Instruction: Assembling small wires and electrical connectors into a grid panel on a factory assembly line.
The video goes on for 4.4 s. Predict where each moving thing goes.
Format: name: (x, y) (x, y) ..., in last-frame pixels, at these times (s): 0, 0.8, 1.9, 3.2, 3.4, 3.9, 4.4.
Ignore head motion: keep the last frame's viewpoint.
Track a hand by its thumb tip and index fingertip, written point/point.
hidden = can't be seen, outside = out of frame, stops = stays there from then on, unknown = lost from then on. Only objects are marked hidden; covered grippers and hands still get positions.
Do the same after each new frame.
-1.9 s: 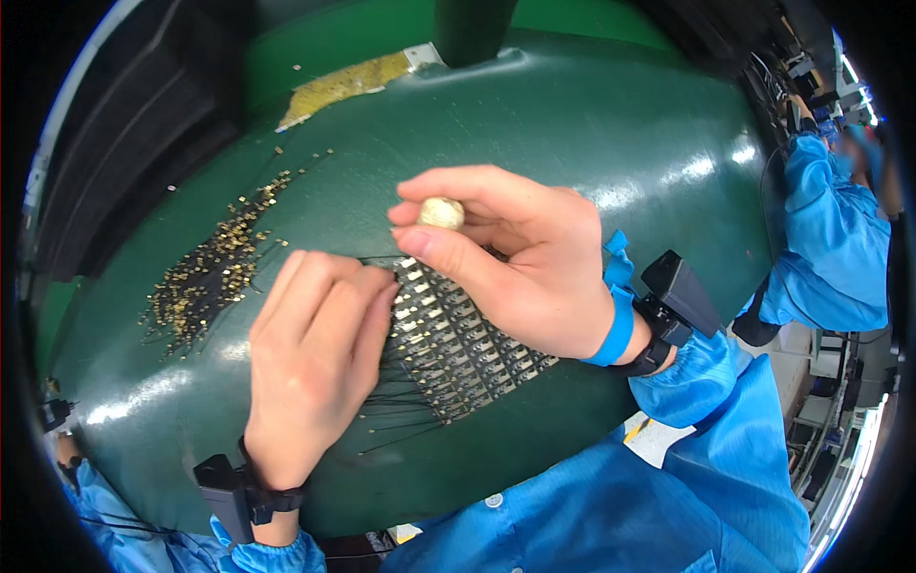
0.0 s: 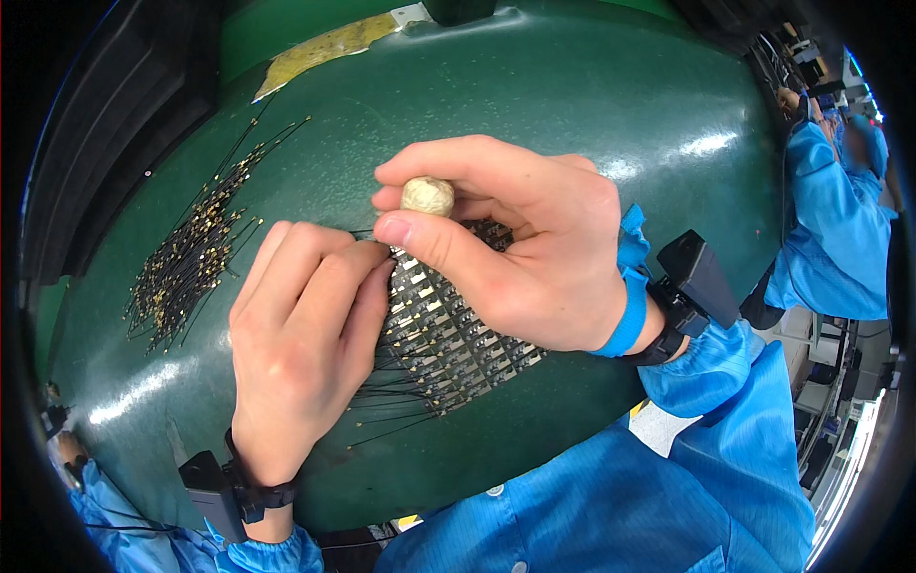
cream tape-wrapped pressing tool: hidden (426, 204) (451, 201) (453, 200) (454, 202) (448, 205) (439, 231)
thin black wire with gold connectors: (362, 231) (366, 234) (388, 231) (391, 228) (393, 229) (391, 227) hidden
left hand: (372, 269)/(379, 252) (371, 273)/(373, 255) (382, 286)/(379, 269) stops

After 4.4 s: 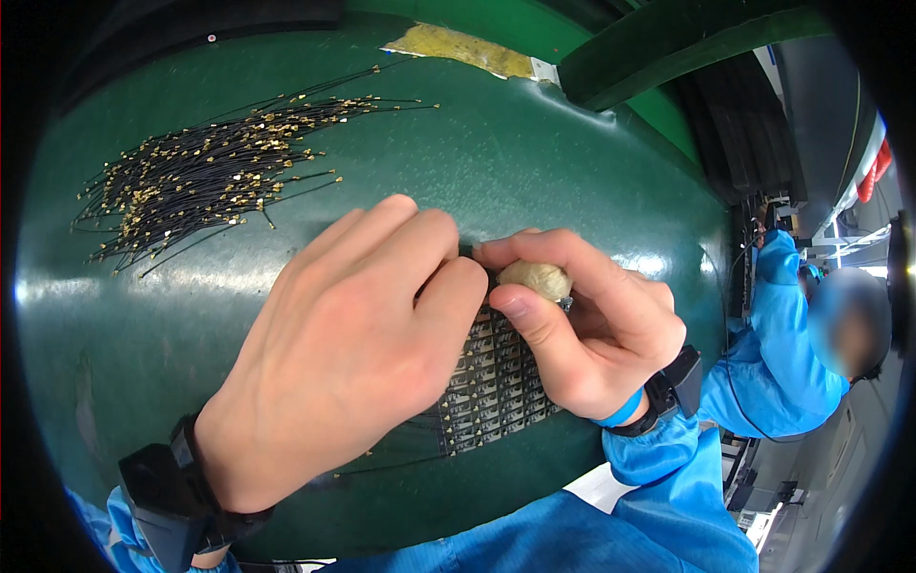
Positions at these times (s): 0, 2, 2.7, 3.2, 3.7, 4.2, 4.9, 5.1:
cream tape-wrapped pressing tool: (535, 281) hidden (558, 276) (543, 266) (543, 271) (537, 271) (540, 282) (532, 294)
thin black wire with gold connectors: hidden (455, 351) (453, 309) (451, 287) (455, 293) (450, 292) (459, 299) (459, 301)
left hand: (431, 313)/(455, 284) (446, 369)/(436, 271) (416, 317)/(439, 293) (408, 309)/(437, 287) (408, 315)/(439, 293) (404, 313)/(434, 291) (411, 320)/(438, 303) (412, 320)/(436, 304)
right hand: (485, 294)/(507, 246) (464, 367)/(478, 323) (509, 299)/(533, 251) (505, 279)/(524, 222) (504, 283)/(529, 230) (499, 283)/(524, 229) (504, 289)/(524, 239) (494, 306)/(517, 262)

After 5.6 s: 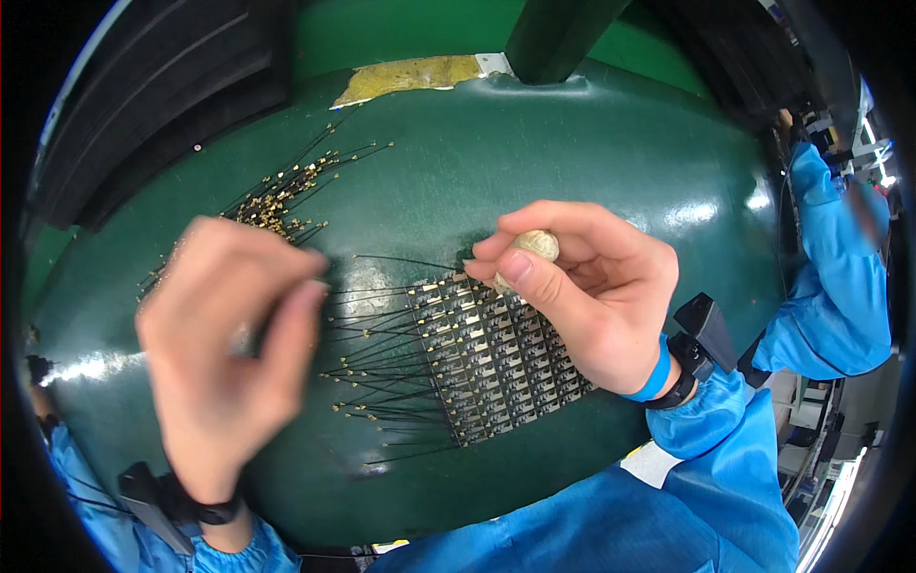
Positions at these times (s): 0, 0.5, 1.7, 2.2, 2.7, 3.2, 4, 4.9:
cream tape-wrapped pressing tool: (531, 249) (545, 223) (508, 304) (516, 297) (512, 311) (519, 290) (511, 292) (510, 294)
left hand: (297, 301)/(301, 267) (188, 263)/(182, 250) (414, 359)/(426, 334) (423, 362)/(441, 338) (428, 361)/(443, 337) (416, 339)/(429, 327) stops
right hand: (493, 264)/(498, 217) (513, 229)/(512, 194) (494, 348)/(478, 321) (486, 314)/(495, 264) (479, 328)/(486, 285) (491, 304)/(493, 253) (481, 311)/(484, 255) (480, 310)/(482, 260)

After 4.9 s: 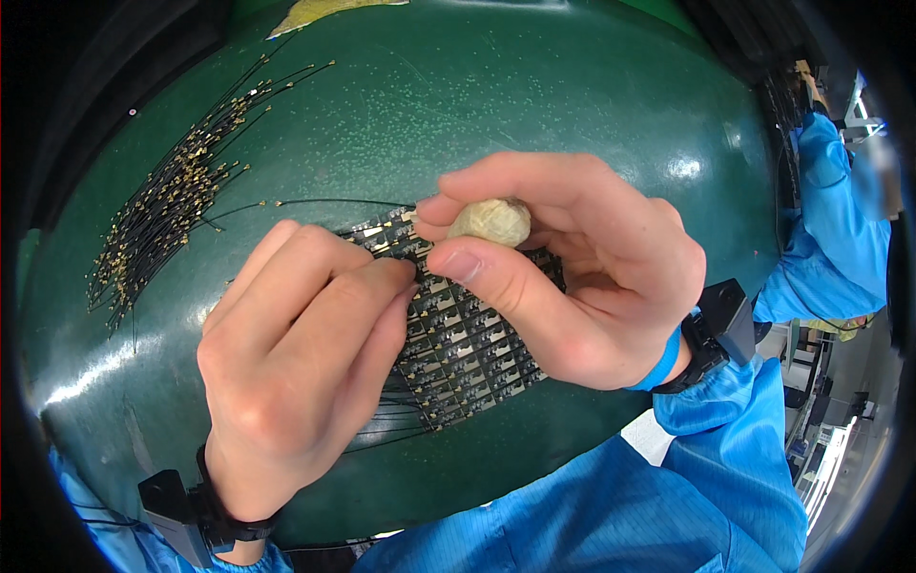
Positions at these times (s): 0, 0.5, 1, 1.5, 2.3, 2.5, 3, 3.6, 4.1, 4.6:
cream tape-wrapped pressing tool: (491, 223) (459, 259) (483, 220) (509, 178) (471, 276) (478, 259) (545, 215) (525, 225) (522, 231) (520, 242)
thin black wire with gold connectors: hidden hidden hidden hidden (386, 281) (408, 281) (431, 278) (414, 285) (418, 286) (421, 287)
left hand: (378, 294)/(389, 277) (372, 300)/(383, 274) (156, 237)/(135, 197) (116, 219)/(112, 205) (382, 312)/(366, 256) (393, 310)/(380, 263) (401, 296)/(416, 280) (379, 301)/(390, 280) unknown
right hand: (453, 247)/(452, 177) (420, 279)/(428, 225) (436, 253)/(446, 189) (453, 207)/(465, 136) (462, 330)/(416, 274) (469, 311)/(444, 268) (494, 244)/(514, 174) (489, 243)/(490, 182) (482, 251)/(491, 183) (474, 267)/(488, 200)

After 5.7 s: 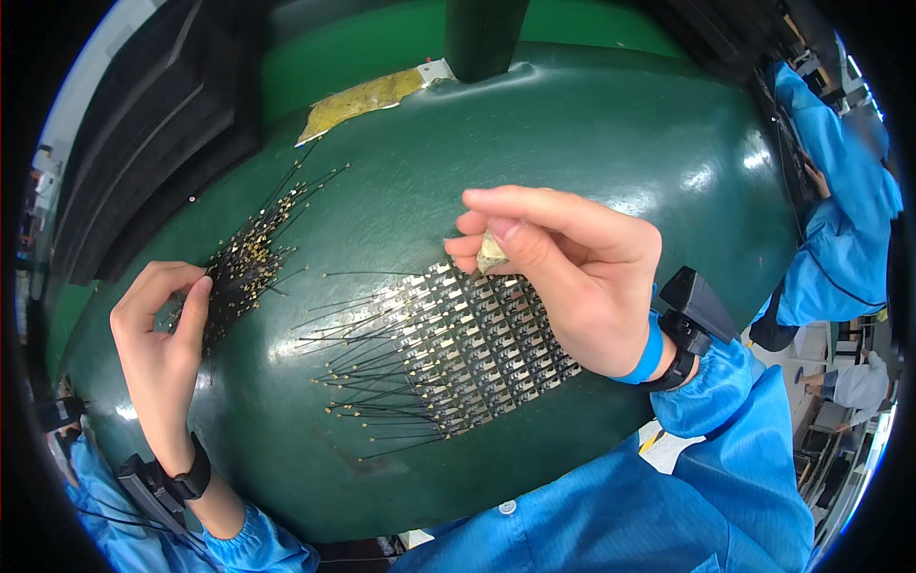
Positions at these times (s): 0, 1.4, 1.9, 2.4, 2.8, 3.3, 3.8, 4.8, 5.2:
cream tape-wrapped pressing tool: (492, 251) hidden hidden (473, 277) (462, 296) (471, 303) (472, 312) (520, 241) (505, 281)
left hand: (201, 287)/(193, 279) (222, 275)/(221, 242) (390, 350)/(394, 324) (401, 357)/(409, 330) (398, 354)/(405, 329) (400, 357)/(406, 343) (403, 362)/(409, 342) (199, 295)/(189, 287) (315, 318)/(307, 298)
right hand: (493, 229)/(464, 197) (476, 277)/(467, 257) (453, 316)/(453, 301) (449, 301)/(434, 252) (437, 320)/(433, 272) (443, 329)/(440, 282) (444, 340)/(443, 296) (481, 258)/(487, 216) (477, 289)/(463, 247)

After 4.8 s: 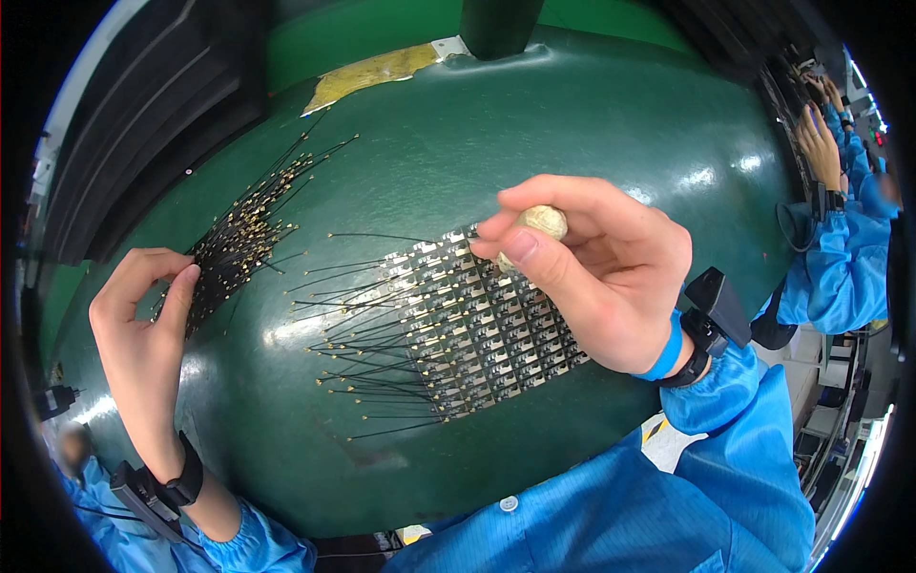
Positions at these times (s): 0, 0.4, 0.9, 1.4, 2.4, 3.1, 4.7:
cream tape-wrapped pressing tool: (538, 225) (523, 267) (518, 286) (514, 304) (497, 315) (504, 308) (520, 253)
thin black wire with gold connectors: hidden (345, 284) (441, 318) (438, 335) (445, 336) hidden hidden
left hand: (192, 275)/(181, 266) (315, 301)/(306, 279) (407, 340)/(415, 318) (412, 345)/(421, 330) (423, 351)/(431, 332) unknown
right hand: (496, 240)/(504, 197) (491, 273)/(479, 228) (479, 325)/(469, 307) (477, 327)/(476, 271) (465, 331)/(469, 286) (467, 328)/(476, 280) (482, 271)/(474, 237)

